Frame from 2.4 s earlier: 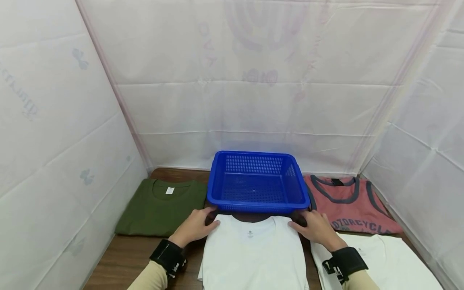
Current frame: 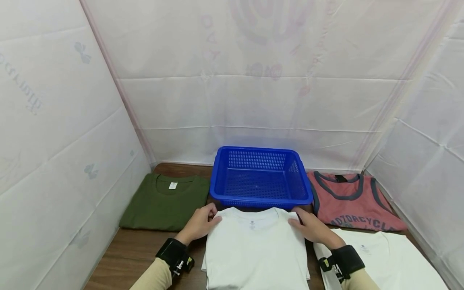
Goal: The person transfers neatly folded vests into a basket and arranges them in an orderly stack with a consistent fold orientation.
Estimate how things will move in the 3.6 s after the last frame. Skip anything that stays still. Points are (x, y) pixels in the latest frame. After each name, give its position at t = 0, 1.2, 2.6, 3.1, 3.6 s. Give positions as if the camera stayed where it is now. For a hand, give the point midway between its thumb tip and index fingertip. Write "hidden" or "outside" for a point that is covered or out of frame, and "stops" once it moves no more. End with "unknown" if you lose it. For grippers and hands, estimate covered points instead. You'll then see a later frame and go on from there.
folded white vest: (256, 248) (256, 247) (256, 241) (256, 240) (258, 227)
left hand: (213, 218) (216, 215) (214, 213) (213, 212) (211, 198)
right hand: (283, 219) (285, 229) (291, 220) (294, 221) (295, 203)

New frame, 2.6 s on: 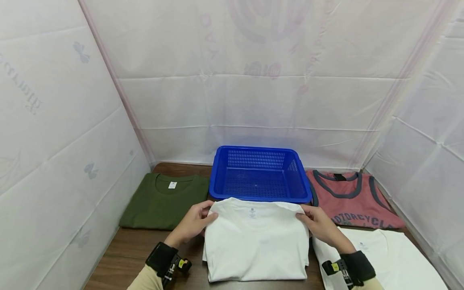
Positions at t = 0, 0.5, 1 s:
folded white vest: (256, 239) (256, 239) (257, 226)
left hand: (214, 212) (212, 211) (211, 198)
right hand: (290, 218) (293, 219) (294, 202)

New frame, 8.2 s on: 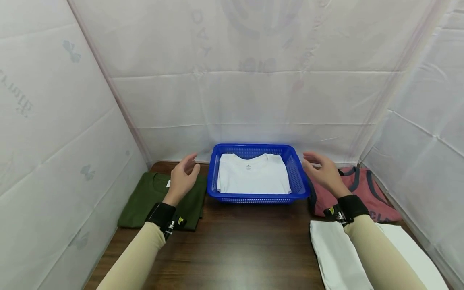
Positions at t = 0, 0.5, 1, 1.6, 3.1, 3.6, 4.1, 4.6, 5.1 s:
folded white vest: (371, 261) (371, 261) (371, 261) (371, 261) (371, 261) (367, 259) (363, 259) (358, 258) (351, 258)
left hand: (192, 159) (178, 169) (175, 175) (174, 180) (174, 186) (175, 189) (177, 191) (181, 192) (186, 196)
right hand: (299, 158) (322, 169) (338, 178) (359, 190) (379, 222) (378, 227) (374, 228) (372, 232) (366, 232)

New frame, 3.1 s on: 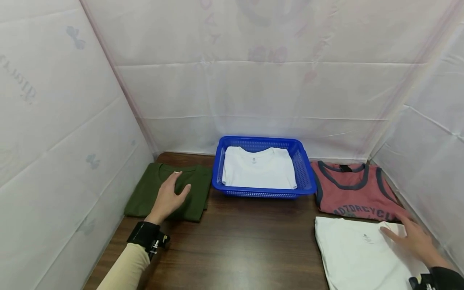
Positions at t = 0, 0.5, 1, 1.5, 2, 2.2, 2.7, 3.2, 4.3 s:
folded white vest: (373, 259) (373, 259) (368, 259) (363, 258) (356, 257) (352, 257) (340, 254) (327, 249) (300, 242)
left hand: (179, 179) (180, 181) (182, 184) (186, 185) (191, 189) (192, 191) (198, 196) (202, 198) (210, 203)
right hand: (386, 221) (385, 226) (381, 228) (378, 231) (372, 231) (368, 230) (356, 224) (347, 222) (321, 213)

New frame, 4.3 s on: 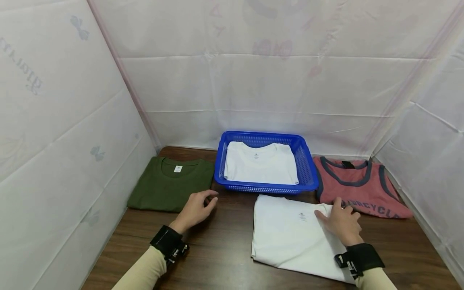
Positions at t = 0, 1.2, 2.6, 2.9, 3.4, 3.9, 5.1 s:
folded white vest: (301, 237) (292, 236) (271, 235) (270, 235) (268, 234) (266, 235) (264, 234)
left hand: (212, 198) (222, 201) (219, 201) (218, 200) (219, 199) (220, 202) (219, 203)
right hand: (322, 209) (323, 211) (297, 206) (296, 206) (295, 206) (294, 206) (291, 208)

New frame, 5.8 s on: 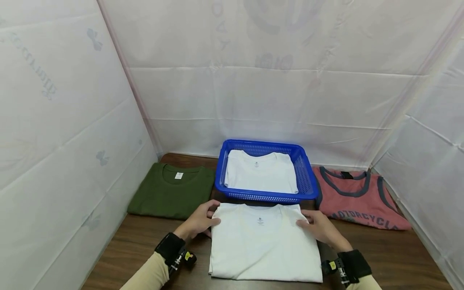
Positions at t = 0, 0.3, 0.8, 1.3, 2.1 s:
folded white vest: (264, 242) (264, 242) (264, 242) (264, 240) (264, 224)
left hand: (216, 213) (215, 213) (215, 212) (213, 213) (204, 196)
right hand: (292, 217) (293, 224) (294, 220) (297, 218) (302, 202)

